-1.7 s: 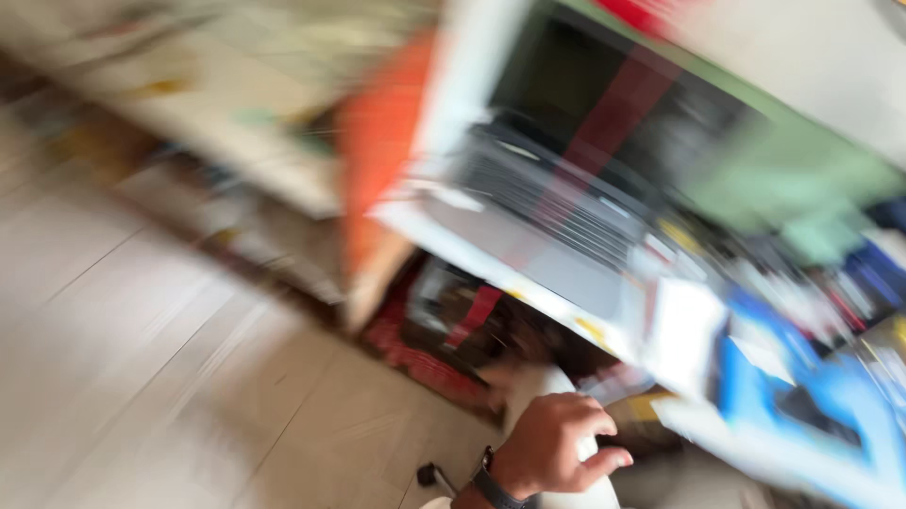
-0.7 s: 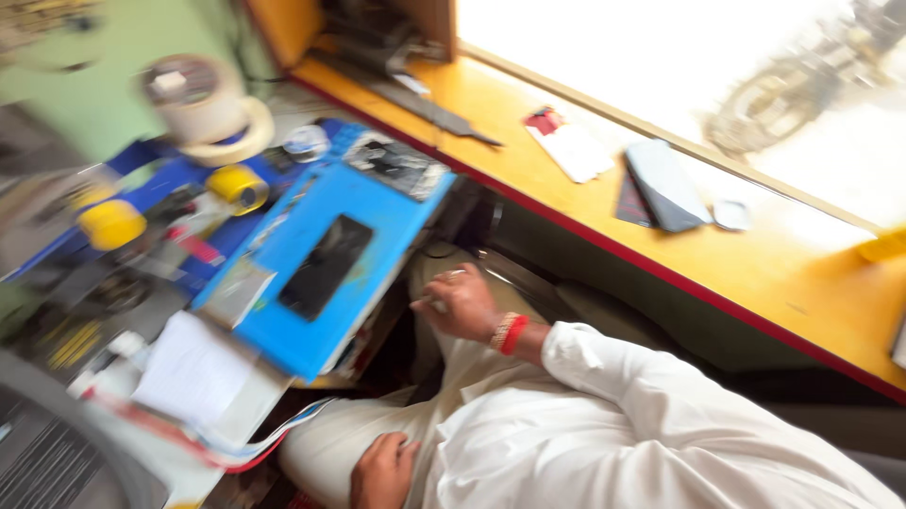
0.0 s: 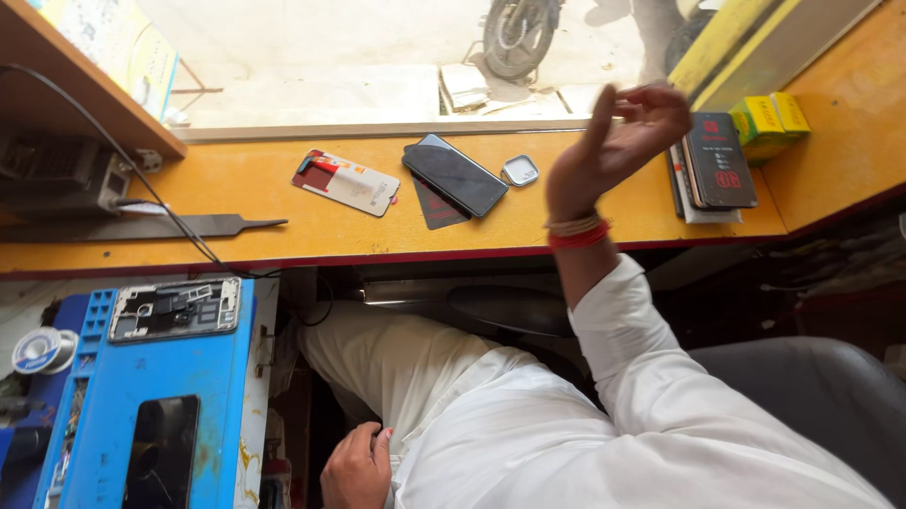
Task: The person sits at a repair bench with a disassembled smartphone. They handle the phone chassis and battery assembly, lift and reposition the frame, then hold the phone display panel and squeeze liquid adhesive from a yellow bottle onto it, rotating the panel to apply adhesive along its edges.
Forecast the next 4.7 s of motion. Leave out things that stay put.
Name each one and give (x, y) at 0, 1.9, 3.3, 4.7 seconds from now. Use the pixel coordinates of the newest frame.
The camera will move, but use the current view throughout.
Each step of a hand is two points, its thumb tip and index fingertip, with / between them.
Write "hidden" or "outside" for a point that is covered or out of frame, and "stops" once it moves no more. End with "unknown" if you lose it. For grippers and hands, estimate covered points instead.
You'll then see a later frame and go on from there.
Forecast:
black phone display panel: (161, 455) (161, 455) (43, 495) (124, 448)
left hand: (388, 429)/(376, 425) outside outside (37, 487)/(15, 497)

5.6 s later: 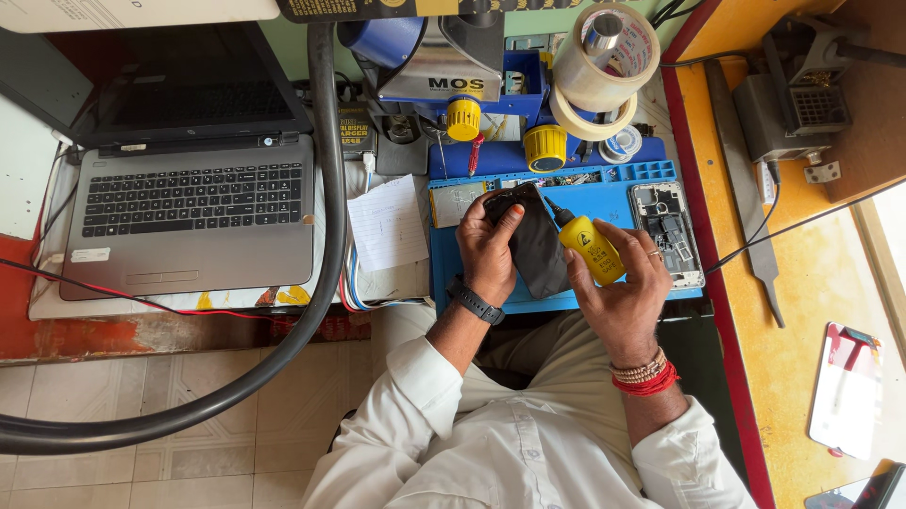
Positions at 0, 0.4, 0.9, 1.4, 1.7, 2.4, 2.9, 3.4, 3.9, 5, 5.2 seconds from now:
yellow adhesive bottle: (589, 247) (586, 247) (577, 249) (575, 252) (575, 253) (575, 255) (581, 268) (590, 286) (599, 303) (617, 332) (625, 337)
right hand: (570, 252)/(599, 222) (568, 252)/(597, 221) (561, 253)/(587, 222) (560, 256)/(585, 225) (560, 259)/(583, 227) (563, 263)/(583, 231) (567, 273)/(589, 246) (574, 289)/(598, 263) (582, 304)/(605, 280) (602, 329)/(624, 310) (611, 333)/(636, 314)

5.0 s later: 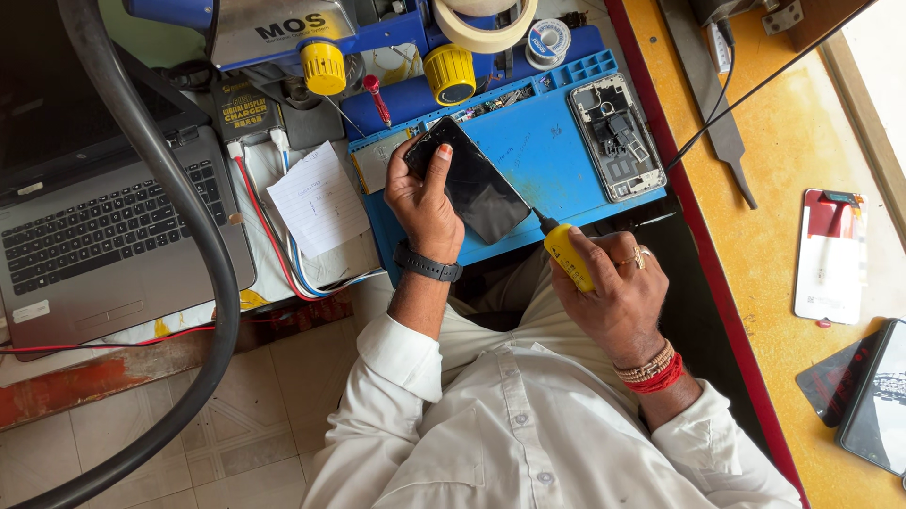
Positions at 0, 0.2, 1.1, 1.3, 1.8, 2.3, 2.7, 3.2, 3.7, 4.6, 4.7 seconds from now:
black phone display panel: (469, 180) (468, 180) (477, 185) (474, 186) (470, 187) (465, 187) (461, 188) (464, 187) (464, 189) (449, 167) (448, 171)
yellow adhesive bottle: (569, 256) (577, 260) (563, 176) (557, 172) (545, 172) (544, 166) (571, 175) (577, 177) (581, 175) (583, 198) (579, 207)
left hand: (443, 149)/(430, 136) (443, 149)/(431, 134) (491, 152)/(482, 134) (490, 154)/(479, 136) (484, 154)/(474, 139) (480, 155)/(471, 137) (471, 156)/(464, 136) (472, 156)/(465, 137) (472, 156)/(463, 139) (424, 154)/(406, 143) (424, 160)/(406, 148)
right hand: (555, 255)/(569, 232) (564, 258)/(582, 233) (540, 195)/(559, 145) (533, 191)/(552, 140) (522, 191)/(537, 141) (524, 186)/(535, 133) (549, 191)/(564, 141) (552, 194)/(570, 143) (556, 193)/(574, 142) (560, 211)/(586, 172) (557, 218)/(582, 181)

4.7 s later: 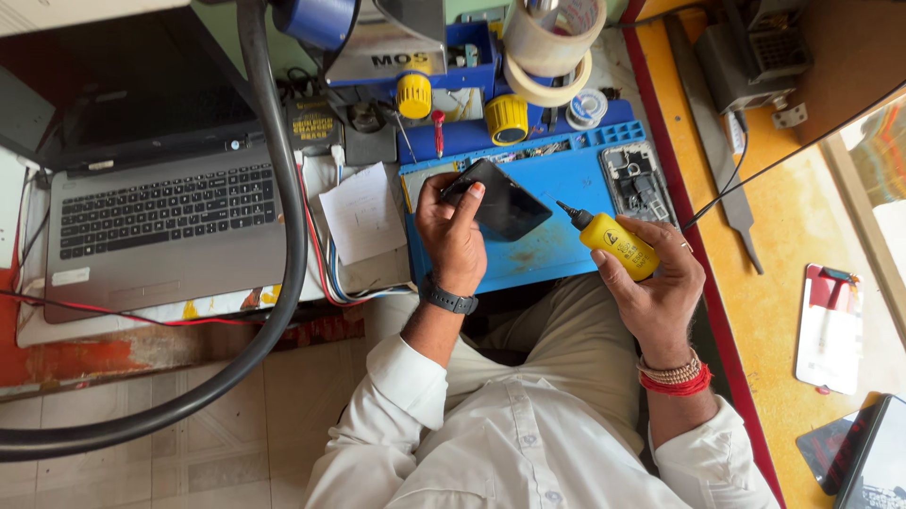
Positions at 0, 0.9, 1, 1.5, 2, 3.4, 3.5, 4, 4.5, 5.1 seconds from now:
black phone display panel: (497, 201) (487, 236) (492, 233) (512, 261) (501, 285) (502, 284) (502, 284) (501, 286) stops
yellow adhesive bottle: (616, 245) (612, 257) (615, 257) (629, 248) (580, 258) (581, 261) (583, 262) (589, 264) (596, 264) (615, 271)
left hand: (478, 188)/(463, 176) (468, 251)/(468, 220) (486, 250)/(481, 221) (509, 259)/(494, 250) (502, 286)/(482, 273) (501, 287)/(482, 275) (500, 288)/(481, 276) (499, 288)/(482, 277) (498, 289)/(479, 278) (494, 294)/(480, 282)
right hand: (595, 252)/(620, 223) (591, 264)/(617, 236) (594, 264)/(618, 236) (605, 261)/(630, 225) (561, 272)/(577, 233) (561, 274)/(576, 237) (562, 274)/(577, 238) (569, 278)/(584, 241) (574, 279)/(589, 240) (593, 284)/(607, 244)

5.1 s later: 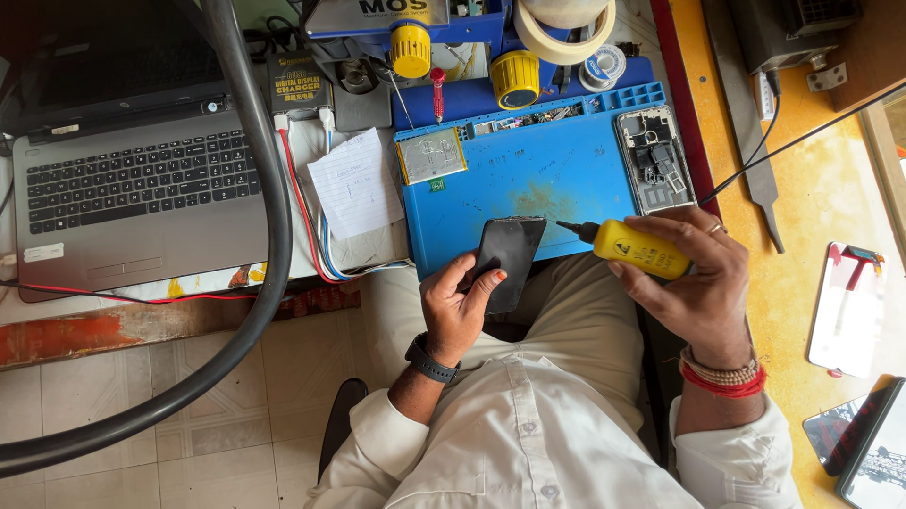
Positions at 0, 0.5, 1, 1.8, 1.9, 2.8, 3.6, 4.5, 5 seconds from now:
black phone display panel: (504, 264) (507, 264) (502, 264) (497, 250) (497, 247) (491, 237) (470, 218) (451, 198) (453, 194)
yellow adhesive bottle: (638, 249) (629, 249) (636, 249) (605, 246) (596, 247) (571, 256) (568, 276) (575, 295) (584, 301)
left hand: (502, 270)/(487, 257) (504, 272)/(489, 257) (500, 272)/(487, 257) (491, 258)/(483, 238) (491, 254)/(482, 235) (482, 241)/(476, 230) (460, 224)/(447, 212) (442, 206)/(433, 193) (443, 202)/(430, 192)
right hand: (613, 262)/(631, 220) (603, 268)/(622, 220) (610, 265)/(629, 219) (579, 260)/(605, 216) (571, 257)/(599, 215) (549, 263)/(575, 229) (545, 281)/(569, 249) (555, 297)/(577, 269) (565, 302)/(587, 272)

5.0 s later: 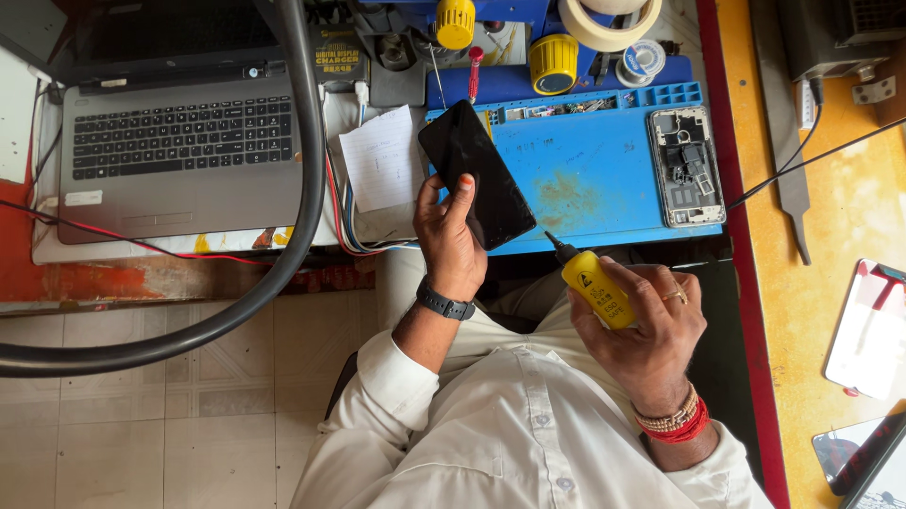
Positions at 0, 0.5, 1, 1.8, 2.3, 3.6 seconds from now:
black phone display panel: (477, 175) (487, 185) (499, 203) (513, 209) (507, 209) (504, 206)
yellow adhesive bottle: (597, 288) (611, 295) (620, 300) (596, 305) (615, 309) (632, 305)
left hand: (466, 182)/(454, 172) (480, 181)/(467, 176) (493, 191)/(485, 190) (506, 197)/(499, 199) (500, 198)/(493, 195) (495, 196)/(490, 192)
right hand: (578, 289)/(604, 259) (592, 301)/(620, 263) (597, 308)/(617, 271) (578, 318)/(590, 280) (597, 320)/(608, 281) (607, 315)/(624, 275)

